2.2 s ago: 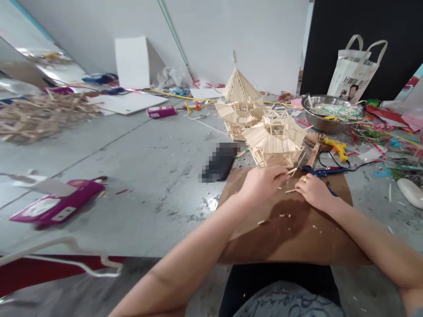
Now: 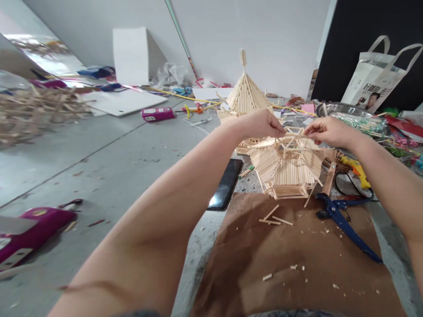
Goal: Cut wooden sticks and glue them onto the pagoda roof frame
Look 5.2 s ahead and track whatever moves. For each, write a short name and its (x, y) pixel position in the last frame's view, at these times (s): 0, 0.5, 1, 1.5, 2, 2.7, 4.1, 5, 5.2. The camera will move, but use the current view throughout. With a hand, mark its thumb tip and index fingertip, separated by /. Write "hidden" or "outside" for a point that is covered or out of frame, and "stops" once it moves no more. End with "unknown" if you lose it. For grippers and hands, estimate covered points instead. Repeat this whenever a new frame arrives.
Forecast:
blue-handled cutters: (340, 217) (340, 217) (340, 217) (340, 217) (340, 217) (340, 217) (340, 217) (344, 197) (346, 195)
bunch of short wooden sticks: (274, 217) (274, 217) (274, 217) (274, 217) (274, 217) (277, 213) (286, 209) (255, 184) (253, 175)
short wooden stick: (301, 134) (300, 134) (301, 133) (321, 132) (341, 207) (290, 220) (292, 206) hidden hidden
left hand: (283, 137)/(285, 137) (284, 135)/(279, 138) (288, 137)/(287, 136) (275, 119)/(275, 128) (254, 163)/(253, 167) (272, 219)/(267, 218) (293, 213)/(289, 221) (259, 180)/(261, 190) (256, 172)/(257, 178)
right hand: (307, 138)/(302, 138) (307, 137)/(303, 138) (308, 137)/(303, 138) (320, 132)/(320, 133) (344, 211)/(342, 209) (292, 221)/(294, 221) (286, 222)/(289, 226) (345, 210)/(347, 203) (348, 201)/(349, 198)

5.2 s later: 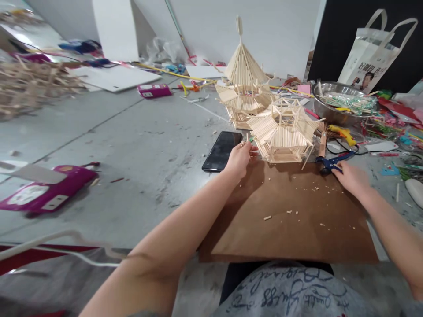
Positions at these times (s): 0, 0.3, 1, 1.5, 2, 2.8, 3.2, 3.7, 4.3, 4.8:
hexagonal wooden pagoda roof frame: (284, 131) (284, 131) (283, 131) (282, 141) (276, 150) (278, 152) (283, 165) (283, 168) stops
bunch of short wooden sticks: (249, 144) (250, 143) (252, 142) (246, 158) (239, 166) (242, 171) (248, 200) (252, 171) (258, 128) (258, 132)
small wooden offcut: (268, 217) (268, 217) (268, 217) (268, 217) (268, 217) (327, 198) (330, 203) stops
left hand: (252, 141)/(253, 147) (251, 139)/(252, 142) (255, 135)/(255, 137) (248, 146)/(250, 146) (241, 151)/(242, 152) (248, 158)/(250, 155) (255, 184)/(255, 190) unknown
right hand: (334, 168)/(335, 168) (320, 139)/(317, 137) (309, 139)/(308, 136) (310, 151)/(309, 149) (300, 187)/(291, 183) (333, 192)/(325, 184) (321, 159)/(313, 158) (335, 152)/(328, 157) (325, 184)/(326, 191) (335, 167)/(334, 170)

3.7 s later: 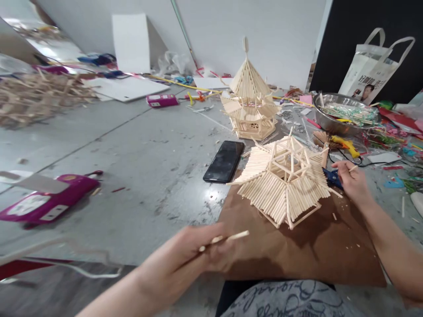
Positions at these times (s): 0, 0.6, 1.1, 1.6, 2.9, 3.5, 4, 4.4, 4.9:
yellow hot glue gun: (346, 145) (346, 145) (346, 145) (346, 145) (346, 145) (345, 145) (360, 146) (395, 138) (362, 142)
bunch of short wooden sticks: (255, 184) (262, 144) (262, 147) (267, 157) hidden (267, 154) (254, 143) (252, 144) (248, 144)
right hand: (338, 164)/(331, 168) (328, 196)/(329, 204) (338, 180)/(337, 182) (286, 154)/(280, 155) (355, 144)/(349, 140) (348, 147)/(351, 150) (356, 156)/(359, 155) (382, 154)/(382, 151) (354, 156)/(351, 158)

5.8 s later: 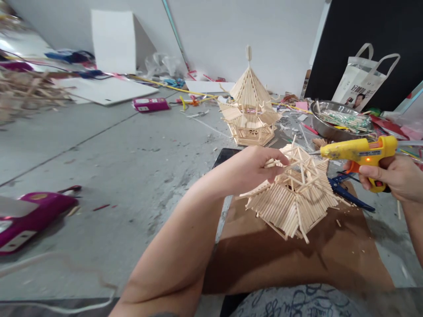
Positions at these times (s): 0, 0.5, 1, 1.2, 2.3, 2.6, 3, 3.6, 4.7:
yellow hot glue gun: (363, 154) (357, 158) (355, 158) (355, 158) (351, 160) (343, 163) (335, 166) (333, 166) (337, 164)
bunch of short wooden sticks: (272, 163) (272, 165) (273, 165) (274, 165) (271, 161) (267, 158) (264, 155) stops
left hand: (286, 168)/(289, 169) (285, 169)/(290, 170) (290, 170)/(291, 174) (290, 170)/(291, 174) (287, 166)/(290, 169) (282, 164)/(287, 163) (281, 162)/(284, 163) stops
right hand: (359, 169)/(352, 169) (355, 171)/(352, 178) (352, 172)/(347, 177) (352, 172)/(348, 178) (349, 172)/(349, 182) (342, 177)/(346, 189) (334, 182)/(337, 189) (332, 181)/(337, 192) (336, 182)/(335, 186)

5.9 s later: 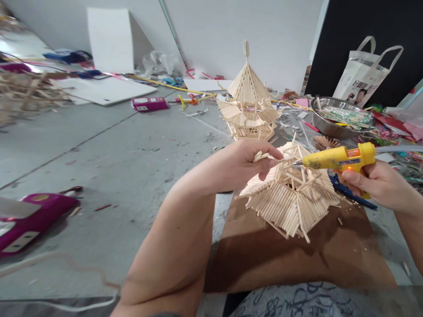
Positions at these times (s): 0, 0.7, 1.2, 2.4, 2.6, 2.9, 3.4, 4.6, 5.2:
yellow hot glue gun: (344, 161) (346, 160) (347, 159) (351, 157) (351, 157) (352, 157) (351, 157) (352, 158) (361, 151)
bunch of short wooden sticks: (260, 157) (262, 157) (262, 158) (268, 162) (268, 163) (268, 163) (268, 163) (269, 163) (258, 155)
left hand: (278, 162)/(281, 163) (281, 163)/(283, 164) (281, 163)/(284, 164) (284, 167)/(289, 164) (285, 167)/(291, 166) (284, 169)/(292, 167) (283, 169)/(292, 167) (289, 168)/(292, 167) (275, 160)/(278, 162)
right hand: (341, 176)/(349, 187) (343, 174)/(354, 187) (345, 174)/(353, 186) (348, 169)/(347, 181) (348, 168)/(346, 180) (349, 168)/(346, 180) (349, 168)/(346, 180) (349, 169)/(345, 178) (360, 159)/(348, 160)

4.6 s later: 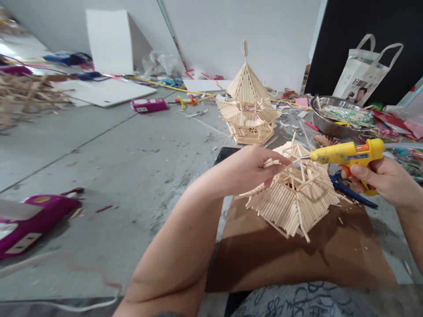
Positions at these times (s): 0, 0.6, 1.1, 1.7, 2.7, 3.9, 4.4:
yellow hot glue gun: (352, 157) (361, 150) (352, 146) (350, 152) (349, 152) (352, 151) (354, 150)
bunch of short wooden sticks: (268, 163) (258, 154) (259, 164) (264, 135) (266, 141) (267, 145) (268, 146)
left hand: (288, 168)/(292, 167) (274, 159)/(277, 161) (267, 167)/(274, 168) (269, 138)/(258, 150) (274, 147)/(267, 163) (275, 151)/(267, 166) (276, 151)/(263, 167)
right hand: (350, 168)/(345, 178) (360, 158)/(348, 159) (354, 148)/(342, 149) (350, 159)/(347, 171) (349, 159)/(350, 173) (352, 158)/(359, 176) (353, 157)/(359, 174)

